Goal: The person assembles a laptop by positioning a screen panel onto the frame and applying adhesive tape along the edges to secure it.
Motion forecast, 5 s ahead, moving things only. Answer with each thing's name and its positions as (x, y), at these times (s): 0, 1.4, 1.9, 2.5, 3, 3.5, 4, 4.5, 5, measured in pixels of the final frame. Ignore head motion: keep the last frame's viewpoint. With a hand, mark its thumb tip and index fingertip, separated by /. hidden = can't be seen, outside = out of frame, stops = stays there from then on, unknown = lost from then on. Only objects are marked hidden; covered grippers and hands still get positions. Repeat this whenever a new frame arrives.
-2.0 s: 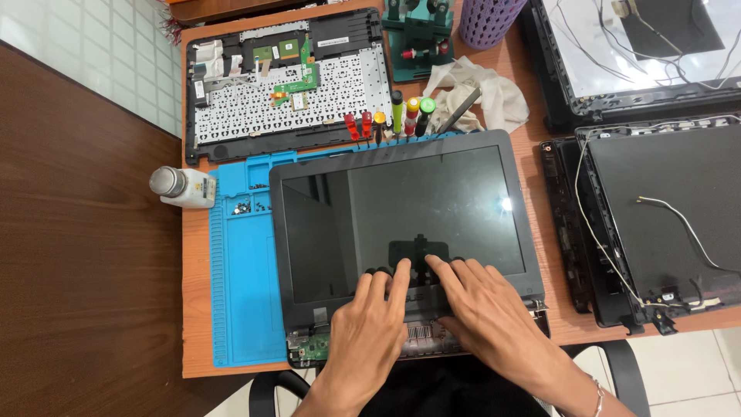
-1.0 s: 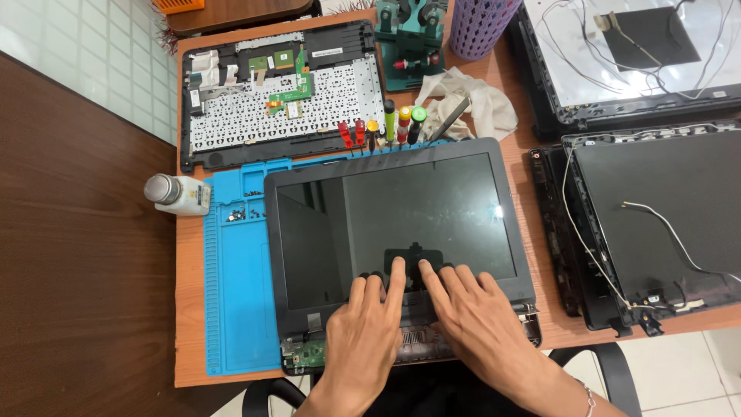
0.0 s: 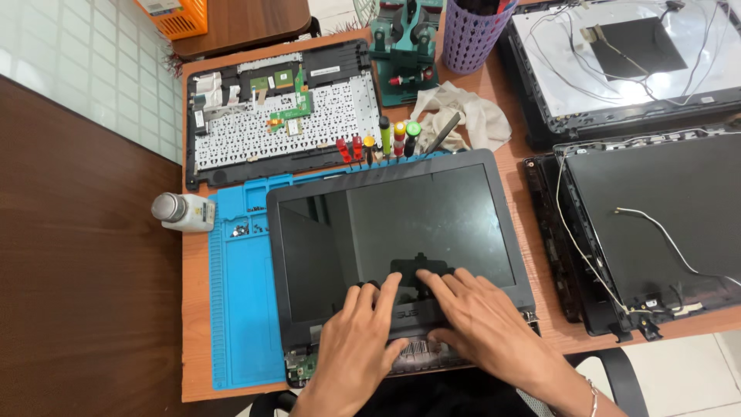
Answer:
laptop screen panel with dark bezel: (396, 247) (436, 203) (430, 203) (425, 221) (397, 258) (397, 258) (391, 248) (391, 252) (383, 245)
black and gold patterned plastic card: hidden outside outside outside (409, 211) (392, 284) (373, 287) (386, 293) (369, 288)
left hand: (404, 346)/(395, 271) (465, 17)/outside outside outside (330, 229)/(341, 223) (369, 269)/(357, 238) (382, 271)/(380, 267) (399, 278)/(389, 280) (365, 279)/(386, 267)
right hand: (431, 336)/(424, 265) (484, 134)/(514, 95) (484, 143)/(511, 103) (507, 146)/(514, 119) (486, 204)/(462, 198) (444, 264)/(441, 262) (463, 310)/(455, 272) (463, 349)/(453, 292) (457, 334)/(452, 289)

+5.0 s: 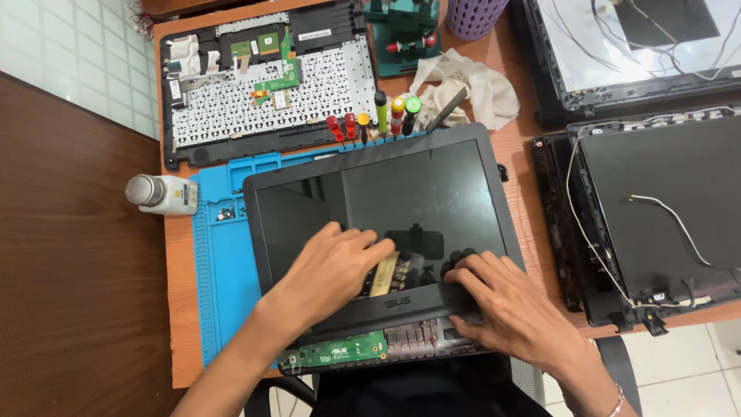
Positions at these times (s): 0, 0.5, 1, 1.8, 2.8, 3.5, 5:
black and gold patterned plastic card: (365, 273) (345, 274) (352, 270) (355, 271) (348, 273) (341, 279) (359, 266)
left hand: (361, 264)/(383, 252) (385, 281)/(376, 270) (391, 284)/(390, 277) (389, 284)/(391, 283) (385, 285)/(381, 280) (389, 279)/(385, 266) (418, 331)/(409, 294)
right hand: (453, 321)/(451, 276) (440, 327)/(435, 274) (435, 326)/(434, 279) (438, 326)/(431, 288) (438, 334)/(429, 288) (437, 335)/(433, 285) (436, 333)/(422, 282)

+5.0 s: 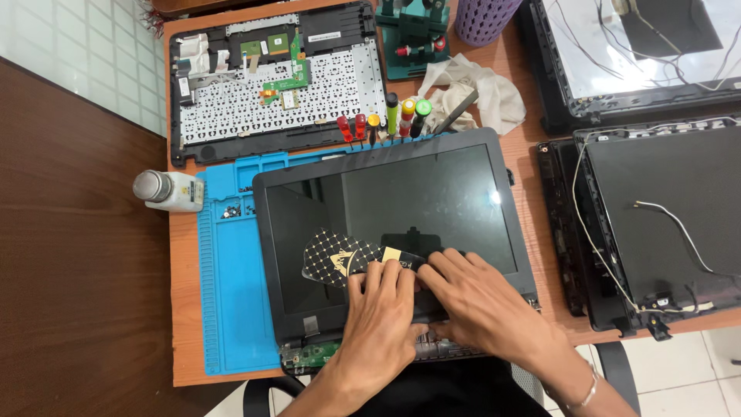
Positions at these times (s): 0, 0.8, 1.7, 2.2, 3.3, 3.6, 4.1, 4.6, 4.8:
black and gold patterned plastic card: (364, 263) (355, 271) (353, 273) (352, 273) (338, 278) (340, 279) (337, 279) (338, 277) (328, 278)
left hand: (422, 329)/(414, 291) (418, 328)/(407, 285) (415, 335)/(411, 272) (415, 336)/(406, 276) (403, 337)/(393, 277) (404, 336)/(394, 279) (398, 341)/(388, 278) (396, 338)/(388, 283) (393, 340)/(377, 292)
right hand: (439, 331)/(427, 280) (435, 331)/(416, 273) (431, 335)/(402, 251) (436, 331)/(395, 251) (429, 335)/(386, 253) (419, 335)/(384, 250) (422, 338)/(378, 250) (416, 339)/(377, 253) (415, 341)/(372, 249)

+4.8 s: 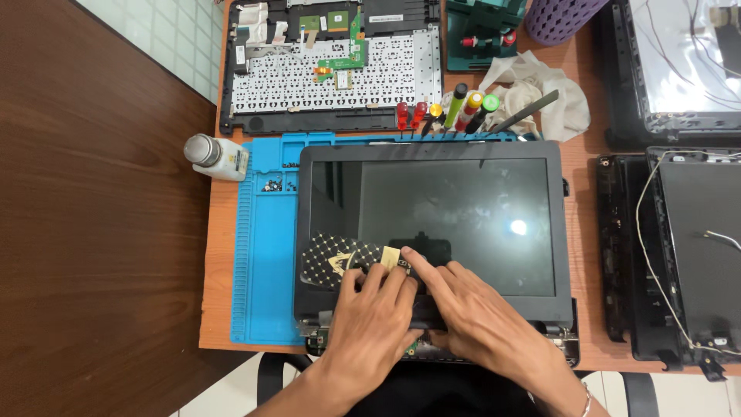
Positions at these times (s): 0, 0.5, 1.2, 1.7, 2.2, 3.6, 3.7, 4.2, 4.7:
laptop screen panel with dark bezel: (432, 232) (434, 231) (434, 231) (434, 232) (433, 231) (438, 230) (438, 230) (451, 225) (449, 226)
black and gold patterned plastic card: (360, 264) (358, 257) (344, 253) (338, 252) (343, 250) (339, 242) (339, 243) (340, 235) (341, 236)
left hand: (417, 336)/(408, 285) (411, 331)/(409, 272) (390, 328)/(388, 289) (379, 326)/(378, 288) (381, 327)/(381, 290) (371, 328)/(376, 289) (372, 325)/(375, 288) (365, 319)/(371, 276) (369, 326)/(376, 278)
right hand: (440, 340)/(410, 241) (442, 337)/(412, 239) (438, 338)/(408, 243) (425, 337)/(429, 298) (423, 336)/(424, 290) (420, 343)/(417, 291) (423, 341)/(418, 291) (431, 334)/(429, 284) (433, 337)/(431, 291)

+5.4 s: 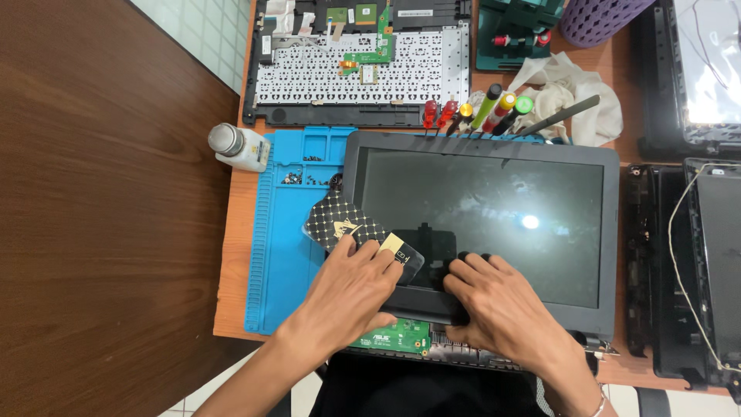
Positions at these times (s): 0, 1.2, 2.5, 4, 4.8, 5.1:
laptop screen panel with dark bezel: (477, 232) (461, 227) (455, 232) stops
black and gold patterned plastic card: (362, 236) (352, 240) (353, 243) (352, 243) (368, 248) (377, 250)
left hand: (392, 324)/(383, 278) (379, 321)/(381, 281) (371, 323)/(375, 277) (385, 306)/(374, 277) (384, 278)/(383, 228) (381, 279)/(382, 225)
right hand: (453, 337)/(452, 290) (498, 333)/(499, 282) (521, 339)/(533, 293) (531, 341)/(535, 286) (527, 343)/(538, 292) (522, 342)/(537, 295)

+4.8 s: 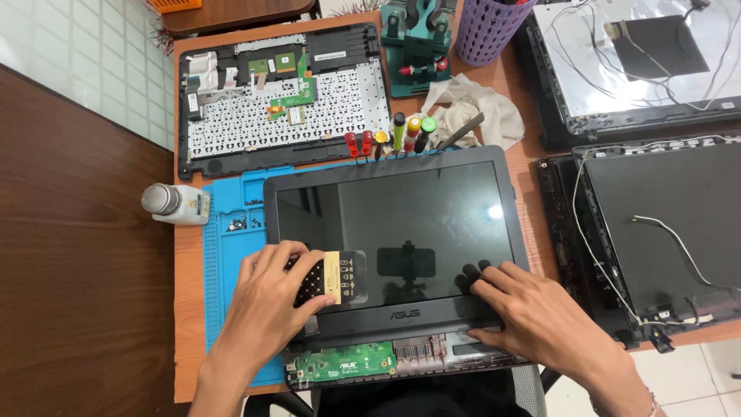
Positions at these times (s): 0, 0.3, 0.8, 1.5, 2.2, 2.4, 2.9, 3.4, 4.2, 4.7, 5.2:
laptop screen panel with dark bezel: (396, 246) (394, 247) (397, 249) (395, 250) (395, 250) (395, 250) (396, 241) (393, 245) (377, 253) stops
black and gold patterned plastic card: (310, 278) (319, 278) (322, 282) (339, 275) (419, 259) (426, 255) (443, 273) (447, 275) (442, 268) (458, 284) (458, 285)
left hand: (331, 303)/(321, 256) (328, 306)/(320, 253) (276, 296)/(251, 258) (288, 276)/(281, 267) (367, 251)/(361, 237) (374, 245)/(366, 231) (417, 256)/(402, 245) (456, 258)/(442, 258) (436, 245)/(427, 245) (447, 254)/(444, 242) (463, 245)/(452, 252)
right hand: (475, 336)/(476, 286) (469, 336)/(475, 289) (413, 303)/(418, 261) (409, 290)/(396, 250) (488, 255)/(484, 237) (507, 254)/(501, 236) (541, 249)/(532, 236) (538, 256)/(536, 232) (517, 261)/(515, 228) (514, 247)/(506, 225) (511, 244)/(504, 223)

